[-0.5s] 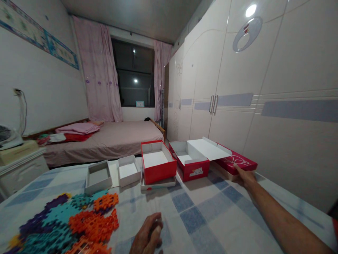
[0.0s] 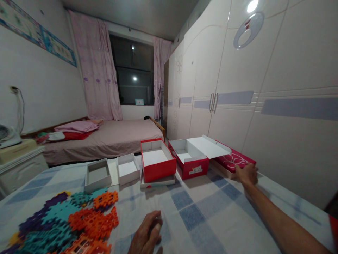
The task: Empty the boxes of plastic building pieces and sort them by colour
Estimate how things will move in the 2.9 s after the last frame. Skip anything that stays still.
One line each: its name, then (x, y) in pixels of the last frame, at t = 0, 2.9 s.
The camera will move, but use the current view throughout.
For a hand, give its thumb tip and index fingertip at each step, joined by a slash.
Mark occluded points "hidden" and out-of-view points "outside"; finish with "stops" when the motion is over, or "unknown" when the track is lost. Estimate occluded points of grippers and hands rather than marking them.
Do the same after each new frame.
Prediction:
magenta box lid: (236, 162) (236, 142)
shallow beige box base: (226, 171) (264, 232)
left hand: (158, 222)/(161, 214) (161, 228)/(165, 220)
right hand: (234, 164)/(237, 162) (268, 164)/(269, 148)

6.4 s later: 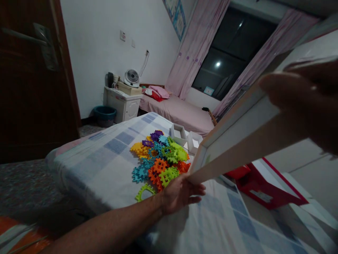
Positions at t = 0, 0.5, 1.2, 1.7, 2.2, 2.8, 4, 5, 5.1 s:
shallow beige box base: (248, 131) hidden outside (331, 227) stops
pile of multicoloured building pieces: (157, 162) (157, 162) (157, 162) (157, 162) (157, 162) (163, 170) (165, 178) (175, 182) (176, 182)
left hand: (191, 174)/(202, 184) (221, 193)/(226, 207) (229, 217)/(223, 224) (225, 214)/(227, 216) unknown

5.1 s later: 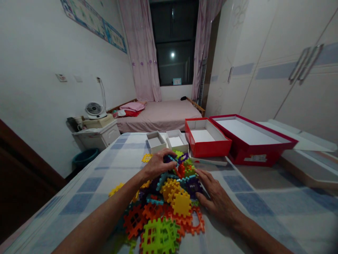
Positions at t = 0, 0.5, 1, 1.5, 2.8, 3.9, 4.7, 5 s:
pile of multicoloured building pieces: (165, 199) (167, 199) (169, 199) (175, 200) (175, 203) (177, 205) (170, 211) (172, 209)
left hand: (177, 163)/(178, 157) (171, 150)/(171, 154) (182, 158)/(177, 155) (189, 163)/(195, 160) (188, 158)/(191, 153) (195, 164)/(192, 162) (121, 193)/(118, 183) (143, 193)/(136, 179)
right hand: (199, 193)/(195, 172) (202, 190)/(199, 171) (203, 184)/(201, 168) (210, 179)/(209, 165) (211, 181)/(207, 168) (211, 177)/(212, 165) stops

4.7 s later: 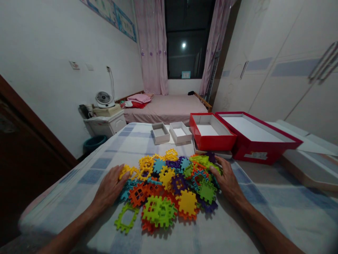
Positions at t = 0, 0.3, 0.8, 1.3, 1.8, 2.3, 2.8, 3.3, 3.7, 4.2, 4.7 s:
pile of multicoloured building pieces: (169, 189) (172, 188) (183, 191) (184, 192) (186, 187) (189, 190) (188, 189) (189, 188) (187, 187) (192, 189) (195, 195)
left hand: (127, 172)/(125, 165) (147, 174)/(140, 162) (172, 165)/(168, 153) outside/(183, 199) (191, 242)/(205, 205) (184, 171)/(183, 151) (162, 227)/(166, 180) (192, 198)/(194, 175) (158, 147)/(159, 149) (180, 151)/(183, 154) (211, 165)/(209, 159)

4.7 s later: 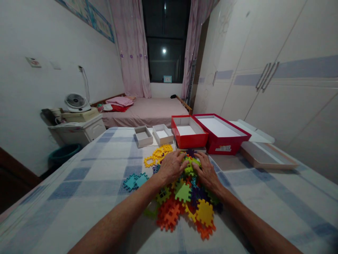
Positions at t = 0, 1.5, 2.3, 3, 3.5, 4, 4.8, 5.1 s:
left hand: (188, 161)/(188, 156) (170, 149)/(170, 153) (200, 148)/(197, 150) (180, 230)/(191, 198) (144, 176)/(140, 162) (169, 151)/(168, 146) (143, 149)/(146, 152) (144, 150)/(147, 155)
right hand: (194, 161)/(194, 155) (201, 163)/(198, 159) (204, 161)/(199, 158) (211, 157)/(203, 155) (214, 155)/(205, 155) (212, 156)/(203, 156) (217, 162)/(214, 161) (215, 185)/(214, 181)

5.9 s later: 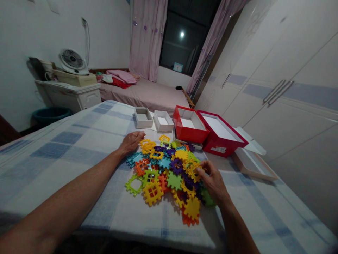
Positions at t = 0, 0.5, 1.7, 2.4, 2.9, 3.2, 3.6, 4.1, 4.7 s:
yellow open-frame building piece: (192, 169) (226, 165) (237, 177) stops
solid yellow building piece: (182, 155) (182, 155) (182, 155) (199, 152) (183, 161) (204, 149) (232, 173) (227, 174) (227, 174)
yellow window building piece: hidden hidden hidden (182, 160) (181, 163) (201, 152) (233, 177) (226, 169) (226, 169)
left hand: (144, 132)/(145, 137) (144, 133)/(145, 138) (144, 133)/(145, 137) (144, 133)/(145, 137) (145, 133)/(145, 137) (145, 134)/(146, 137) (145, 134)/(146, 137) (145, 133)/(146, 137) (148, 140)/(148, 139)
right hand: (197, 168)/(199, 169) (230, 164)/(228, 165) (198, 165)/(190, 149) (199, 153)/(196, 150) (187, 162)/(185, 158) (206, 152)/(204, 150) (236, 171)/(235, 171) (181, 144)/(179, 140) (166, 136)/(165, 137)

